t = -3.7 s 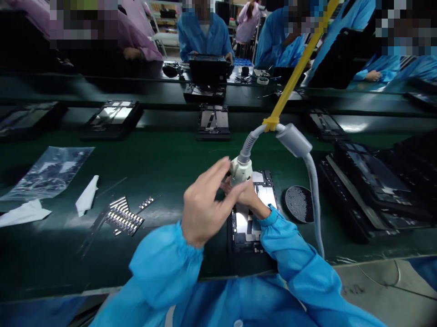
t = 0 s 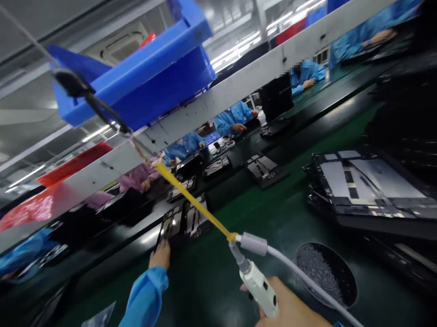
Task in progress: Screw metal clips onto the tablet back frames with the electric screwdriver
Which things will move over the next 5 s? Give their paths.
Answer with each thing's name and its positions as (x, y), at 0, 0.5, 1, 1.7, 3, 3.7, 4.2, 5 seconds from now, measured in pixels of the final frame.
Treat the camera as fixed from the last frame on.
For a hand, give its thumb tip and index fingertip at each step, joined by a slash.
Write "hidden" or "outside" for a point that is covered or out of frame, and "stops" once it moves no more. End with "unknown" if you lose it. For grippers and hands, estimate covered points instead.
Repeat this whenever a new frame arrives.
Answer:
white electric screwdriver: (259, 287) (259, 288) (268, 274) (328, 225) (310, 251) (228, 265) (226, 270) (272, 262)
black tablet back frame: (169, 228) (162, 238) (191, 263) outside (276, 326) stops
left hand: (165, 255)/(173, 246) (148, 257)/(150, 250) unknown
right hand: outside/(250, 309) outside/(249, 304) (263, 314)/(264, 295) (299, 243)/(305, 237) (272, 272)/(273, 245) (208, 298)/(210, 273) (210, 300)/(212, 285) (239, 298)/(243, 266)

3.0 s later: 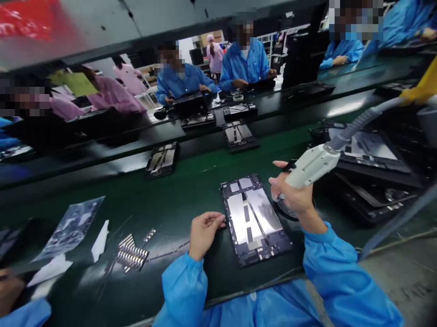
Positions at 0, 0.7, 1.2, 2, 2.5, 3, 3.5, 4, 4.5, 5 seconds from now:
white electric screwdriver: (313, 165) (230, 174) (226, 178) (279, 168) (314, 156) (299, 157) (313, 157) (232, 167) (231, 170) (228, 174)
left hand: (225, 215)/(223, 217) (231, 204)/(223, 204) (227, 205)/(225, 203) (203, 235)/(197, 235) (204, 233)/(195, 234) unknown
right hand: (272, 178)/(277, 164) (208, 190)/(210, 178) (207, 194)/(210, 187) (243, 186)/(248, 172) (284, 165)/(290, 163) (278, 165)/(282, 163) (280, 165)/(284, 159) (213, 184)/(215, 177) (213, 186)/(216, 180) (212, 188)/(215, 183)

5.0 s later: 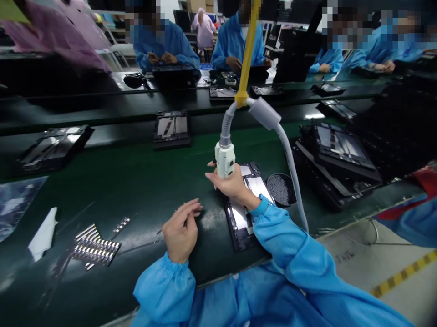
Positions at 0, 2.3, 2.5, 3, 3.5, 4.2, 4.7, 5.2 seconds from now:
white electric screwdriver: (225, 159) (336, 152) (355, 153) (312, 159) (297, 161) (277, 154) (220, 155) (216, 161)
black tablet back frame: (56, 148) hidden (238, 201) (238, 199) (241, 203) stops
right hand: (206, 172)/(209, 168) (307, 157)/(312, 154) (319, 156)/(330, 156) (288, 162)/(289, 160) (277, 166)/(280, 164) (242, 171)/(245, 156) (197, 174)/(200, 159) (192, 179)/(196, 172)

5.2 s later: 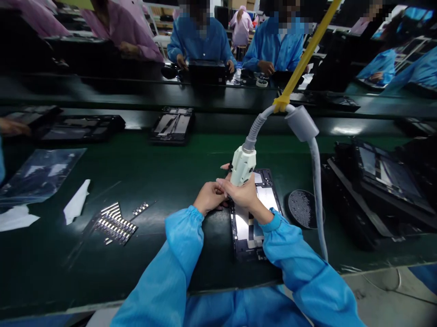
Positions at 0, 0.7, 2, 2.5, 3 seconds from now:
white electric screwdriver: (242, 166) (310, 167) (318, 187) (258, 162) (253, 164)
left hand: (232, 197)/(229, 196) (196, 212)/(189, 208) (211, 221)/(209, 215) (232, 221)/(236, 219) (226, 222)/(236, 220)
right hand: (216, 181)/(221, 174) (259, 185)/(269, 171) (295, 191)/(300, 183) (233, 176)/(237, 172) (227, 177)/(231, 169)

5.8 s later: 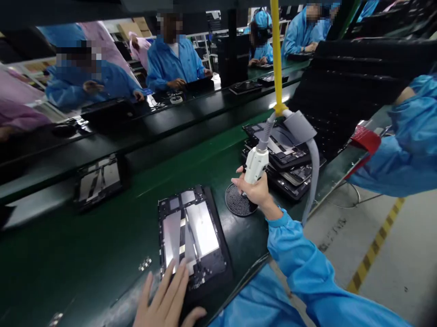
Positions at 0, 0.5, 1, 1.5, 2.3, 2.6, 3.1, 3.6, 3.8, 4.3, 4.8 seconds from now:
white electric screwdriver: (256, 165) (246, 166) (245, 167) (256, 166) (155, 200) (155, 200) (151, 208) (238, 167) (252, 174) (238, 175) (235, 177)
black tablet back frame: (191, 238) (201, 237) stops
left hand: (203, 299)/(197, 264) (241, 252)/(237, 231) (186, 264)/(191, 249) (168, 248)/(170, 249) (175, 232)/(171, 230) (173, 233)/(170, 230) (142, 257)/(144, 256) (146, 271)/(144, 265) (148, 269)/(143, 270) (143, 271)/(139, 275) (151, 264)/(149, 264)
right hand: (231, 179)/(238, 174) (227, 179)/(231, 176) (225, 180)/(231, 180) (220, 184)/(224, 169) (131, 230)/(135, 210) (133, 229)/(134, 214) (129, 237)/(135, 229) (206, 195)/(215, 181) (224, 190)/(233, 183) (217, 192)/(223, 185) (217, 193)/(220, 182)

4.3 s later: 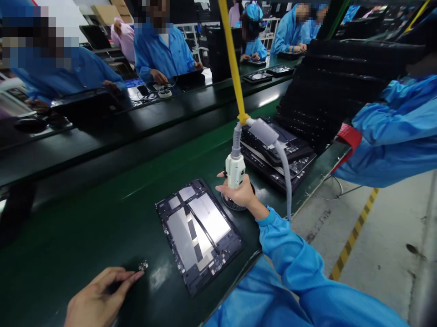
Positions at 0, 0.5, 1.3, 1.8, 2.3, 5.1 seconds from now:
white electric screwdriver: (235, 171) (232, 173) (158, 185) (158, 187) (159, 194) (245, 161)
short strip of metal clips: (143, 266) hidden hidden hidden (126, 269) (126, 269)
left hand: (137, 273)/(132, 278) (145, 266)/(143, 266) (143, 255)/(143, 244) (142, 256)/(145, 245) (162, 281)/(174, 266) unknown
right hand: (214, 188)/(219, 181) (214, 189)/(216, 178) (136, 214)/(141, 206) (137, 215)/(141, 205) (139, 221)/(143, 212) (225, 176)/(227, 169)

